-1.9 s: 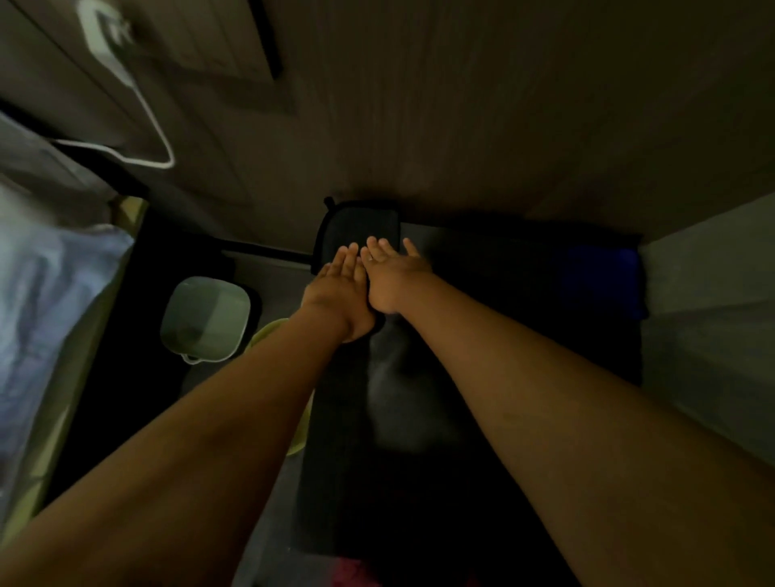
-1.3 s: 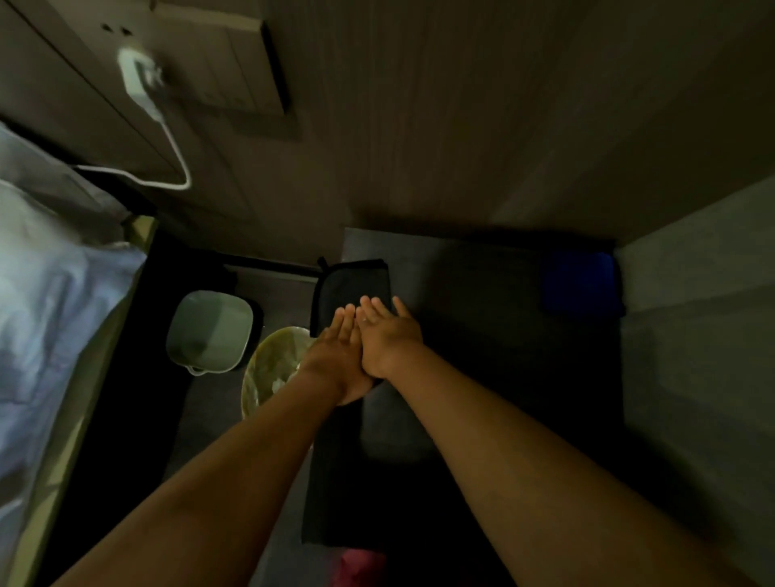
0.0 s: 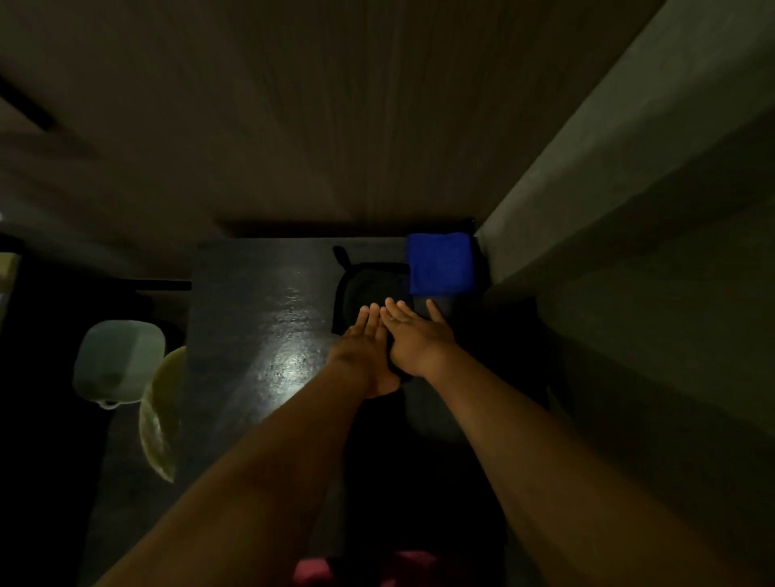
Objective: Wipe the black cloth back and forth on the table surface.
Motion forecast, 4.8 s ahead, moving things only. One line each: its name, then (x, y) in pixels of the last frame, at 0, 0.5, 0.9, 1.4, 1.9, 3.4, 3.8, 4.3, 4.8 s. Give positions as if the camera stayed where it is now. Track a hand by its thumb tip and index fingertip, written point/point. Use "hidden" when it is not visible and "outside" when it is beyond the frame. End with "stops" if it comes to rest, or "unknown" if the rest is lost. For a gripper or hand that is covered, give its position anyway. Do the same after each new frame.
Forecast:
black cloth with loop: (373, 303) (372, 338) (398, 338) (447, 332) (446, 352) (200, 371) (197, 406) (238, 412) (384, 393)
left hand: (398, 372)/(384, 305) (403, 416)/(383, 347) (425, 419)/(409, 343) (476, 414)/(456, 338) (475, 440)/(454, 361) (234, 439)/(211, 372) (230, 474)/(213, 407) (267, 485)/(256, 415) (417, 472)/(398, 399)
right hand: (390, 336)/(382, 300) (391, 374)/(380, 337) (422, 370)/(405, 335) (471, 369)/(451, 332) (470, 395)/(449, 353) (206, 400)/(211, 366) (209, 448)/(210, 400) (251, 451)/(252, 408) (406, 436)/(391, 389)

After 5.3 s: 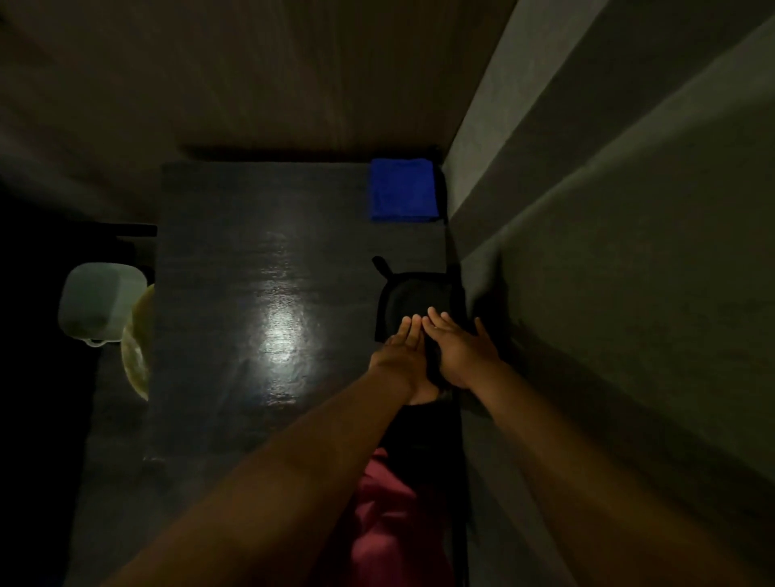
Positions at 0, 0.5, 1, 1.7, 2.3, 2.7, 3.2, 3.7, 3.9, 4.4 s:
black cloth with loop: (415, 311) (419, 323) (419, 352) (282, 352) (163, 361) (161, 400) (225, 395) (369, 383) (410, 382) (426, 388)
left hand: (446, 386)/(428, 317) (440, 407)/(427, 331) (439, 437)/(422, 362) (304, 433)/(286, 363) (176, 447)/(176, 368) (153, 499)/(168, 407) (254, 474)/(246, 411) (400, 466)/(382, 390) (442, 465)/(422, 390) (452, 477)/(435, 398)
right hand: (438, 354)/(423, 312) (436, 365)/(422, 322) (423, 400)/(419, 353) (288, 408)/(288, 353) (182, 407)/(179, 360) (178, 463)/(178, 400) (238, 456)/(230, 391) (380, 432)/(377, 379) (422, 417)/(415, 380) (436, 436)/(430, 387)

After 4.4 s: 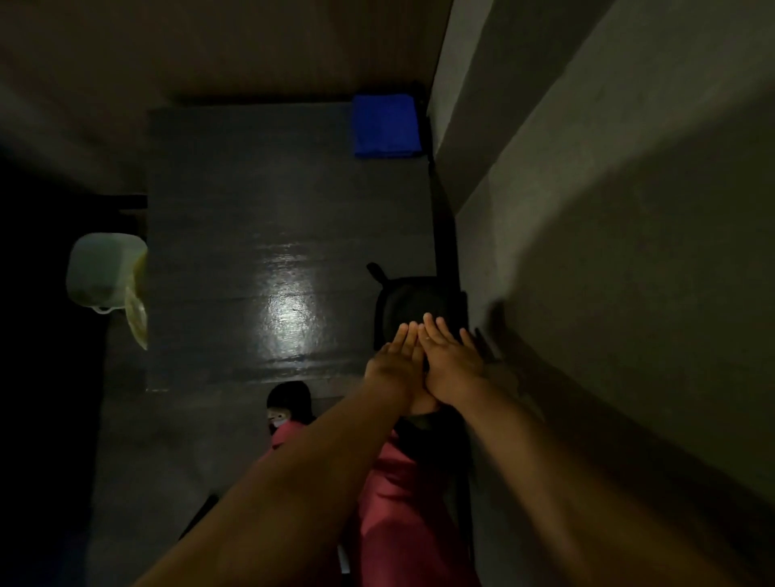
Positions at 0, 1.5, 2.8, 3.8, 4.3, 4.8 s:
black cloth with loop: (414, 316) (177, 366) (280, 255) (393, 181) stops
left hand: (441, 396)/(424, 327) (196, 445)/(178, 377) (289, 324)/(290, 260) (422, 247)/(402, 188) (364, 186)/(354, 195) (377, 197)/(366, 200)
right hand: (425, 360)/(419, 316) (206, 422)/(185, 364) (292, 302)/(291, 256) (412, 221)/(398, 184) (423, 203)/(438, 215) (420, 206)/(431, 217)

